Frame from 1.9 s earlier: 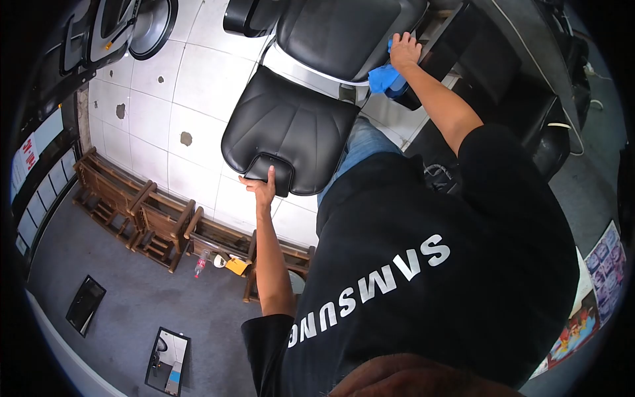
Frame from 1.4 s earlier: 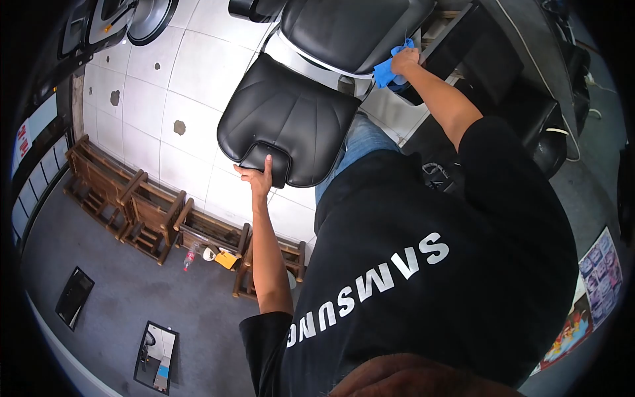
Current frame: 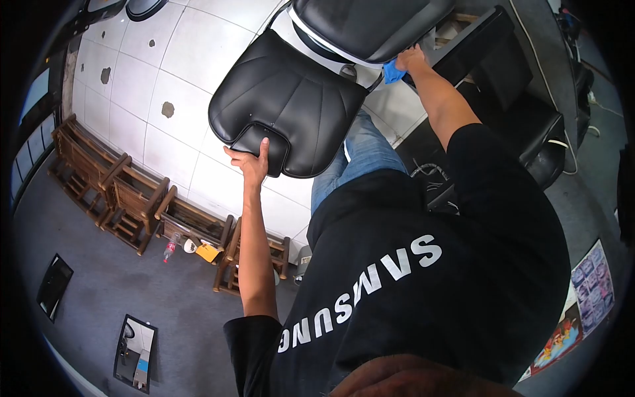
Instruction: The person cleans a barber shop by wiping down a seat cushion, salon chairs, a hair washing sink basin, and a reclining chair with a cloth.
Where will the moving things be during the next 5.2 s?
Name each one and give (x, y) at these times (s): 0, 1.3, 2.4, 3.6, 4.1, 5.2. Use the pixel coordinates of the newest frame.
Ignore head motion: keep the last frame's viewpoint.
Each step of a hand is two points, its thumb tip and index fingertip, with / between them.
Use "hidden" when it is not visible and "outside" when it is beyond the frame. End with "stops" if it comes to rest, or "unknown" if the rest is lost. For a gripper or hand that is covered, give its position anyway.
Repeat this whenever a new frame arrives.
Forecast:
blue cleaning cloth: (393, 71) (414, 48) (390, 68) (356, 72) (282, 81) (281, 109)
black reclining barber chair: (327, 50) (333, 45) (330, 47) (331, 49) (329, 46) (336, 37)
left hand: (268, 139)/(224, 150) (268, 139)/(224, 150) (267, 140)/(224, 150) (267, 141)/(223, 151) (246, 138)/(225, 150) (219, 193)/(223, 189)
right hand: (402, 62)/(403, 56) (420, 49)/(424, 49) (397, 71)/(396, 58) (364, 78)/(363, 66) (290, 98)/(293, 79) (286, 126)/(295, 118)

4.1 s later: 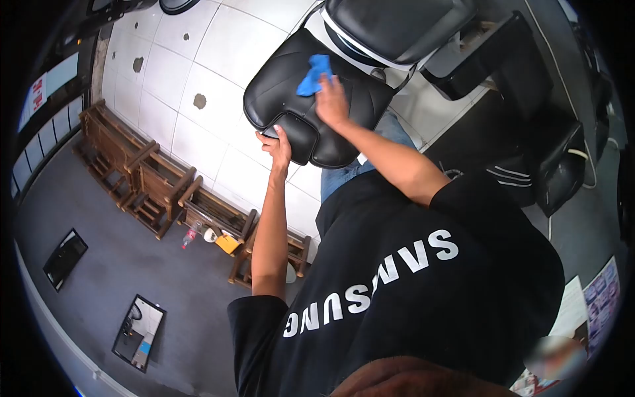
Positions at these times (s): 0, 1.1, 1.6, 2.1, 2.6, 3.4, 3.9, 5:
blue cleaning cloth: (315, 75) (313, 100) (290, 71) (301, 62) (273, 57) outside outside outside
left hand: (278, 124)/(256, 136) (246, 180)/(250, 178) (198, 149)/(203, 145) (179, 130)/(183, 130) (172, 32)/(173, 34) outside unknown
right hand: (321, 92)/(325, 74) (316, 116)/(325, 109) (285, 85)/(302, 70) (298, 70)/(312, 66) (278, 54)/(284, 51) outside outside outside

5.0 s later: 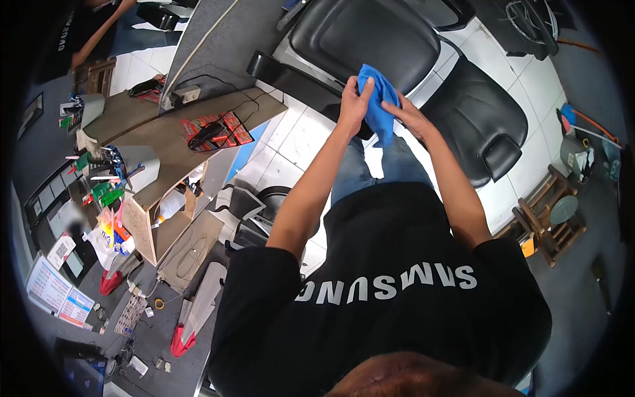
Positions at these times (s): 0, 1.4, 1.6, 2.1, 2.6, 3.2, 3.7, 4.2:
blue cleaning cloth: (379, 102) (341, 85) (349, 84) (344, 86) (348, 88) (370, 120) (384, 114) (312, 63)
left hand: (372, 80)/(369, 85) (307, 59)/(306, 61) stops
right hand: (383, 100)/(380, 93) (343, 90)/(355, 97) (350, 89)/(363, 86) (358, 93)/(354, 88) (362, 101)/(352, 91) (360, 100)/(362, 99) (380, 106)/(375, 103) (320, 76)/(312, 71)

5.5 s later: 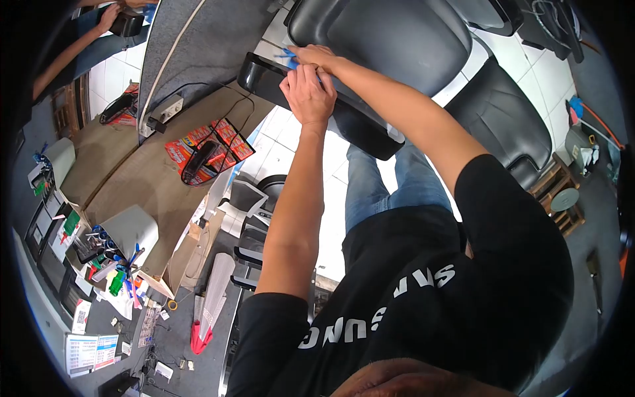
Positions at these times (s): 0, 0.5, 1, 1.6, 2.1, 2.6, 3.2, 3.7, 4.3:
blue cleaning cloth: (290, 58) (341, 84) (292, 56) (458, 41) (403, 93) (351, 113) (456, 180) (383, 170) (539, 190)
left hand: (322, 71)/(317, 71) (322, 71)/(318, 71) (322, 68)/(311, 65) (323, 68)/(314, 64) (323, 69)/(316, 65) (324, 70)/(316, 67) (335, 77)/(315, 67) (293, 172)/(285, 165) (328, 160)/(325, 157)
right hand: (297, 65)/(299, 60) (345, 86)/(343, 79) (307, 72)/(300, 67) (463, 47)/(471, 42) (412, 98)/(416, 88) (363, 126)/(363, 100) (458, 184)/(460, 176) (397, 177)/(407, 156) (524, 191)/(534, 185)

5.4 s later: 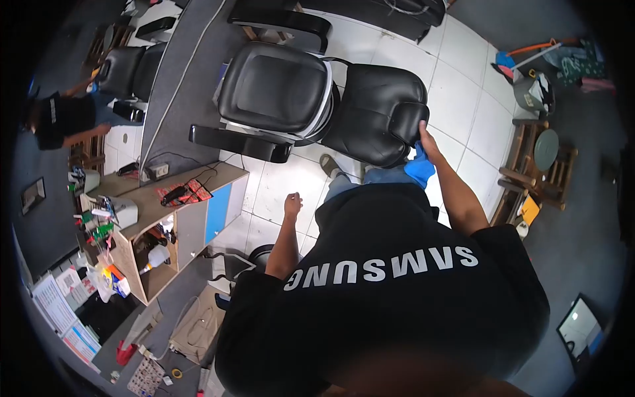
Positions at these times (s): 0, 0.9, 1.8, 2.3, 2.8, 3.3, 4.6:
blue cleaning cloth: (420, 168) (425, 129) (401, 75) (395, 47) outside (309, 70) (299, 109)
black reclining barber chair: (317, 99) (319, 97) (304, 82) (303, 71) (303, 74) (304, 78) (300, 81)
left hand: (298, 192)/(298, 195) (400, 154)/(377, 145) (351, 85)/(334, 79) (318, 76)/(309, 81) (317, 76)/(307, 85) (314, 82)/(304, 89) (314, 111)/(302, 131)
right hand: (424, 121)/(418, 133) (416, 89)/(411, 110) (363, 52)/(379, 79) (354, 40)/(366, 61) outside (304, 66)/(303, 68) (301, 100)/(289, 112)

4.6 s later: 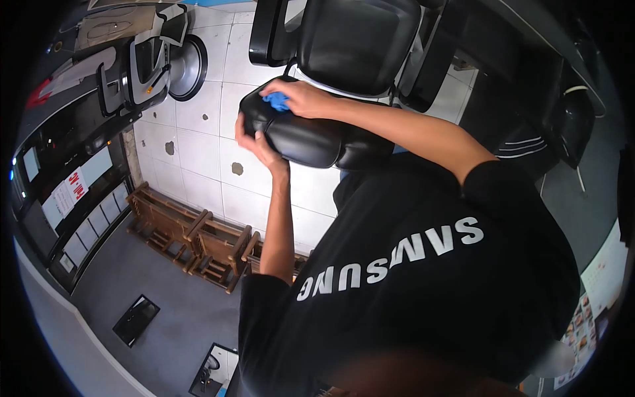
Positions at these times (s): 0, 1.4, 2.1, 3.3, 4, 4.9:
blue cleaning cloth: (277, 100) (448, 96) hidden (434, 105) (469, 100) (448, 55)
black reclining barber chair: (337, 79) (368, 55) (361, 58) (366, 63) (367, 83) (373, 88)
left hand: (258, 132)/(244, 117) (313, 122)/(291, 157) (306, 126)/(296, 147) (302, 132)/(289, 154) (308, 142)/(287, 158) (311, 147)/(280, 157)
right hand: (291, 99)/(271, 91) (442, 83)/(444, 77) (425, 82)/(426, 74) (429, 115)/(425, 102) (471, 79)/(461, 88) (457, 42)/(455, 34)

